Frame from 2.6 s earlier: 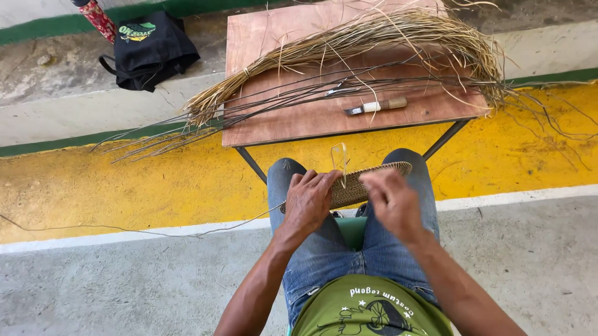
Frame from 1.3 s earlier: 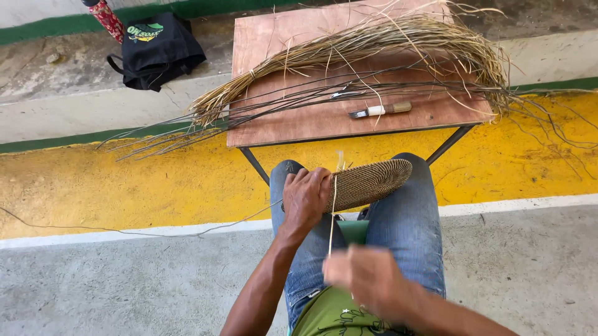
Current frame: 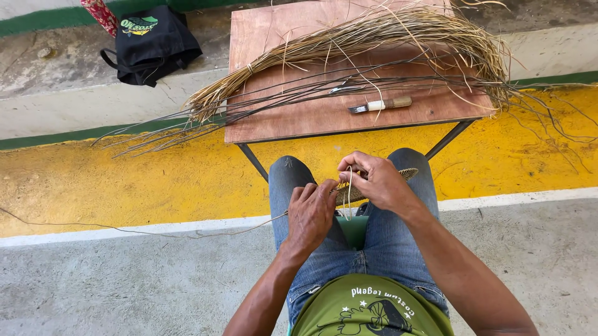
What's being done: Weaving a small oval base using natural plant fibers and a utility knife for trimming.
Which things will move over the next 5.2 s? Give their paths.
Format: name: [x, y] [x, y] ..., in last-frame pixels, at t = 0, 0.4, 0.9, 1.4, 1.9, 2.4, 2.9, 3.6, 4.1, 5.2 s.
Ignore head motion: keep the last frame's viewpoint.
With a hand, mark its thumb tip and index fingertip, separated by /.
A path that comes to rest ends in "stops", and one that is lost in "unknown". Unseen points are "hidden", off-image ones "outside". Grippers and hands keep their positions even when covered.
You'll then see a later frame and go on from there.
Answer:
pale weaving fiber strip: [349, 191] [352, 182] [345, 192] [327, 186] [354, 186] [360, 192] [366, 202] [360, 180] [347, 158] [342, 160]
long thin dark fiber strand: [142, 232] [140, 235] [140, 230] [142, 235] [140, 234] [139, 229] [143, 200] [141, 228] [139, 211] [139, 218]
left hand: [337, 195]/[334, 182] [332, 187]/[334, 180] [337, 185]/[333, 183] [342, 192]/[334, 195] [326, 205]/[323, 195] [321, 205]/[316, 196] [322, 194]/[316, 190] [339, 195]/[335, 189] [334, 194]/[337, 184] [334, 179]/[331, 174]
right hand: [342, 175]/[342, 168] [355, 166]/[354, 147] [344, 221]/[340, 212] [335, 220]/[332, 211] [357, 195]/[350, 182] [362, 198]/[345, 188] [362, 200]/[346, 192] [356, 192]/[359, 175] [346, 175]/[344, 169] [337, 201]/[339, 190]

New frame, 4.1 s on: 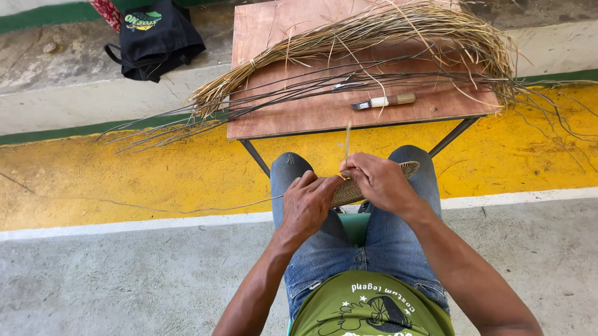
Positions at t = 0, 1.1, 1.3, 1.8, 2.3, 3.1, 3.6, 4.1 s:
pale weaving fiber strip: [348, 154] [342, 157] [339, 157] [336, 182] [360, 190] [361, 189] [357, 186] [358, 191]
long thin dark fiber strand: [140, 206] [140, 214] [138, 219] [141, 222] stops
left hand: [335, 190]/[337, 180] [334, 176]/[331, 171] [334, 177]/[330, 174] [335, 188]/[332, 186] [336, 193]/[333, 187] [336, 193]/[336, 187] [338, 186]/[335, 183] [339, 195]/[338, 191]
right hand: [347, 172]/[345, 166] [338, 198]/[339, 186] [341, 194]/[339, 187] [338, 172]/[334, 157] [340, 169]/[342, 164] [345, 177]/[339, 155] [351, 207]/[346, 200] [361, 183]/[360, 165]

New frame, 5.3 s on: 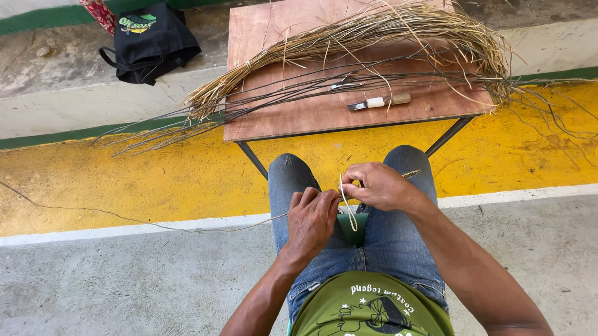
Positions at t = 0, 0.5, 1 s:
pale weaving fiber strip: [348, 205] [340, 175] [332, 150]
long thin dark fiber strand: [142, 221] [135, 211] [135, 220]
left hand: [340, 200]/[337, 195] [334, 185]/[332, 183] [332, 190]/[340, 179]
right hand: [342, 189]/[346, 188] [347, 196]/[344, 186] [334, 165]/[334, 159]

